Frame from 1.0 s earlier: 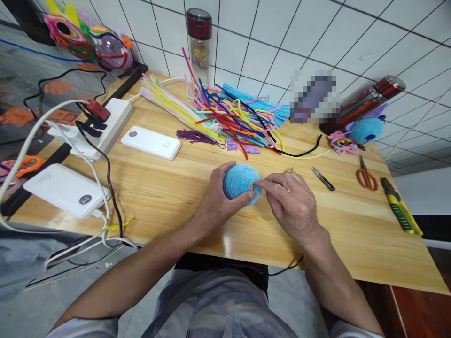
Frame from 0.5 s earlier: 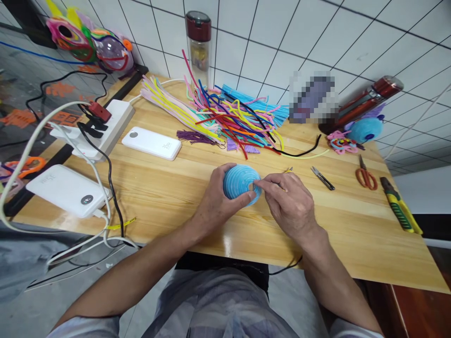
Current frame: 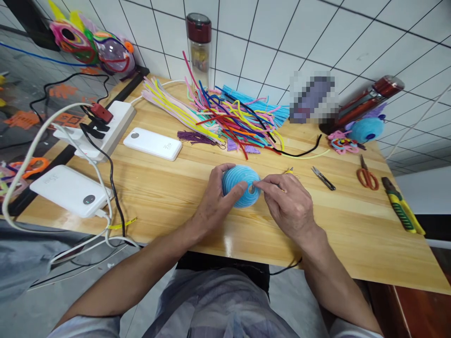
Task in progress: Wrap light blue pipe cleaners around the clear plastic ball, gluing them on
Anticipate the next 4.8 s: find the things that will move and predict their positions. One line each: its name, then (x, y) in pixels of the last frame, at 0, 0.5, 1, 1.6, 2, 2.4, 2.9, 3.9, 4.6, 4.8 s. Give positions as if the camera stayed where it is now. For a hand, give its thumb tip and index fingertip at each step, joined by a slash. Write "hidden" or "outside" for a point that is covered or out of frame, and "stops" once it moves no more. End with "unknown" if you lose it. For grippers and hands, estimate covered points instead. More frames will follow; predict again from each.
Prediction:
left hand: (245, 184)/(233, 168) (240, 183)/(228, 165) (242, 187)/(236, 168) (240, 184)/(235, 167) (243, 191)/(247, 182) (237, 183)/(237, 176) stops
right hand: (266, 187)/(252, 186) (261, 188)/(247, 186) (259, 189)/(246, 185) (256, 189)/(246, 184) (255, 189)/(245, 183) (256, 187)/(247, 177) (251, 189)/(242, 185) (247, 191)/(241, 175) (257, 183)/(244, 178) (253, 185)/(244, 181)

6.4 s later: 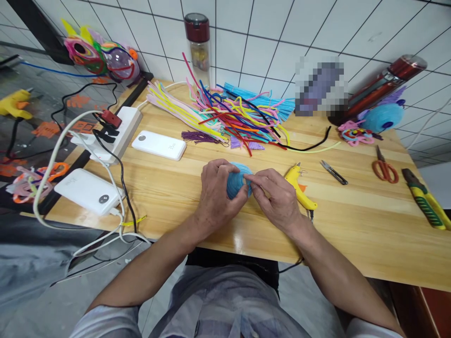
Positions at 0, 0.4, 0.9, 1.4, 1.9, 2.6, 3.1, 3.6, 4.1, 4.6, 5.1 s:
yellow hot glue gun: (297, 187) (297, 187) (297, 187) (297, 187) (297, 187) (297, 187) (297, 187) (297, 187) (294, 187) (295, 182) (311, 191)
right hand: (255, 183)/(240, 177) (256, 185)/(240, 178) (252, 186)/(239, 178) (253, 186)/(242, 177) (253, 186)/(242, 180) (253, 186)/(244, 178) (254, 187)/(247, 175) (263, 178)/(272, 156) (294, 200)/(300, 187) (297, 191)/(298, 182) (315, 211)/(295, 193)

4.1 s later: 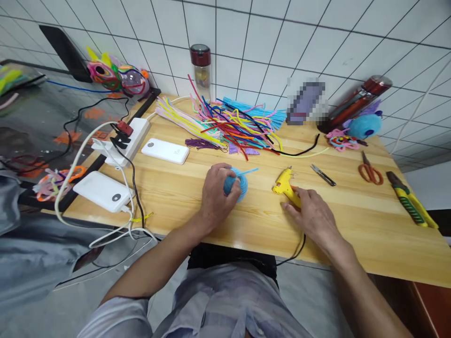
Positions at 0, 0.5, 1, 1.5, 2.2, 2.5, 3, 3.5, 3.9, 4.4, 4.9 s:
yellow hot glue gun: (288, 188) (288, 184) (295, 185) (277, 184) (274, 185) (274, 185) (274, 184) (275, 185) (275, 186) (276, 186) (301, 168)
right hand: (287, 200)/(293, 188) (290, 191)/(291, 184) (297, 202)/(284, 190) (280, 201)/(268, 197) (277, 201)/(270, 201) (280, 201)/(272, 202) (277, 202)/(271, 201) (279, 204)/(273, 201) (279, 203)/(274, 202) (279, 203)/(272, 200) (294, 188)/(293, 171)

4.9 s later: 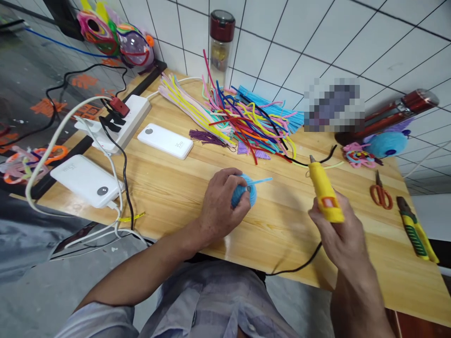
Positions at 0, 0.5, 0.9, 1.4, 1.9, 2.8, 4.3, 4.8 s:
ball wrapped in light blue pipe cleaners: (244, 192) (244, 193) (244, 193) (244, 192) (243, 192) (244, 195) (246, 205) (247, 204)
yellow hot glue gun: (324, 191) (296, 196) (302, 197) stops
left hand: (243, 192)/(245, 187) (244, 193)/(246, 188) (244, 191)/(245, 187) (245, 191)/(245, 186) (245, 191)/(245, 186) (242, 194)/(246, 180) (248, 206)/(252, 193) (252, 206)/(255, 196)
right hand: (310, 209)/(310, 189) (297, 206)/(301, 193) (263, 189)/(254, 178) (264, 192)/(251, 189) (261, 194)/(249, 192) (262, 194)/(250, 191) (263, 197)/(251, 196) (264, 197)/(252, 192)

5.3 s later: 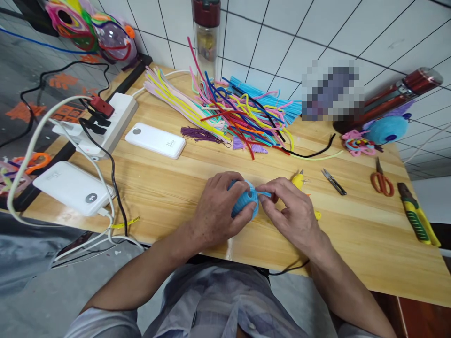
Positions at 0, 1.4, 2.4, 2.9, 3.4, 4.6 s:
ball wrapped in light blue pipe cleaners: (244, 201) (249, 201) (252, 204) (253, 205) (255, 206) (255, 202)
yellow hot glue gun: (299, 183) (299, 183) (299, 183) (299, 183) (299, 183) (299, 195)
left hand: (251, 202)/(250, 192) (262, 212)/(252, 192) (258, 213)/(256, 197) (260, 216)/(258, 196) (258, 214)/(262, 196) (261, 211)/(257, 196)
right hand: (264, 194)/(255, 193) (267, 197)/(254, 192) (271, 197)/(262, 200) (272, 199)/(258, 201) (273, 198)/(258, 198) (304, 210)/(306, 194)

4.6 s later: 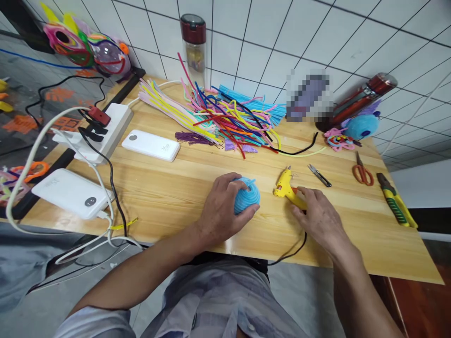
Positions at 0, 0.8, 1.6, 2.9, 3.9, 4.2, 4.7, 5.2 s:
yellow hot glue gun: (288, 189) (307, 177) (288, 189) (285, 190) (315, 188) (282, 181) (276, 186) (276, 186)
right hand: (293, 202)/(295, 188) (300, 190)/(295, 184) (295, 205)/(281, 195) (291, 204)/(278, 200) (306, 204)/(296, 190) (287, 193)/(285, 176) (266, 185)/(255, 173) (255, 180)/(249, 180)

